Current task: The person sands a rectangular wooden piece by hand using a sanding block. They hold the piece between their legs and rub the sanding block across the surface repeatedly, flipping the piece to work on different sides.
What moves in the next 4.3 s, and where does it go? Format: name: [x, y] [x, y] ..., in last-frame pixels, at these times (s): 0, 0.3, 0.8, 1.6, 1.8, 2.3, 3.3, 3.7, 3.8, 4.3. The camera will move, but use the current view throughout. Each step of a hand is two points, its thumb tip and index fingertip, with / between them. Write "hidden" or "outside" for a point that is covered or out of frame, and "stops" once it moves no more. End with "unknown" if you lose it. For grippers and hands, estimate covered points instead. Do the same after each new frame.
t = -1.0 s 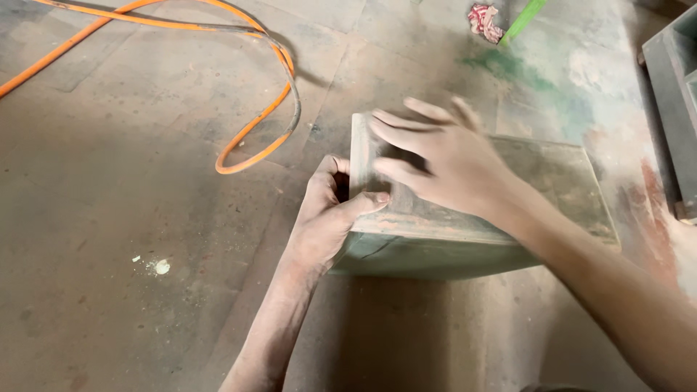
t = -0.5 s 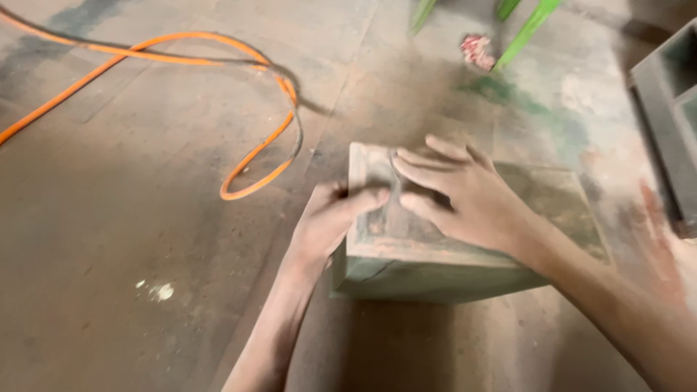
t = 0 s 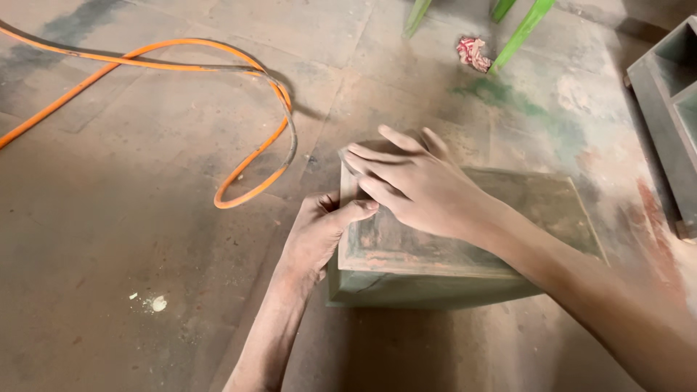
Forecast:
green rectangular wooden box: [463, 231] [463, 226] [464, 224] [459, 223] [455, 222] [464, 217] [471, 212] [460, 215] [466, 219] [464, 221]
sandpaper sanding block: [383, 161] [380, 160] [415, 165] [381, 164] [534, 181] [382, 172] [370, 212] [383, 212] [391, 190] [389, 163]
left hand: [372, 203]/[379, 197] [373, 206]/[381, 197] [373, 202]/[380, 197] [362, 197]/[369, 193] [362, 198]/[369, 194] [300, 187]/[346, 217] [293, 194]/[345, 191] [288, 196]/[332, 176] [293, 200]/[322, 171] [319, 214]/[319, 171]
right hand: [382, 192]/[364, 173] [374, 194]/[359, 180] [388, 185]/[374, 154] [349, 177]/[349, 141] [478, 181]/[472, 147] [360, 214]/[342, 169] [363, 264]/[361, 209] [369, 262]/[359, 211] [362, 227]/[348, 184] [361, 181]/[359, 141]

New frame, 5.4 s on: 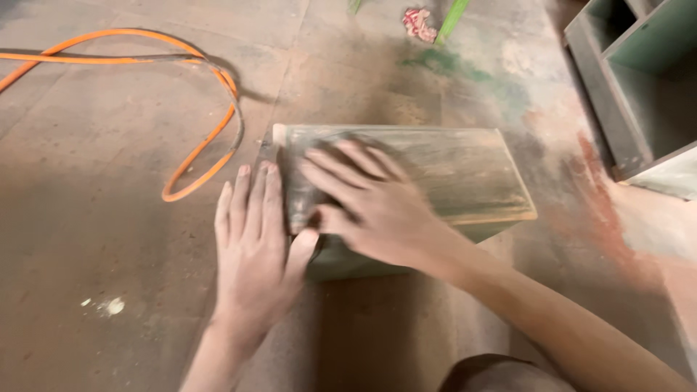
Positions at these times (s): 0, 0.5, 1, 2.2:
green rectangular wooden box: [397, 191] [390, 187] [388, 188] [367, 204]
sandpaper sanding block: [343, 169] [378, 195] [361, 210] [549, 216]
left hand: [315, 228]/[269, 171] [335, 232]/[309, 171] [345, 234]/[314, 179] [296, 172]/[292, 169]
right hand: [336, 208]/[321, 170] [360, 247]/[364, 188] [341, 269]/[335, 224] [562, 194]/[538, 198]

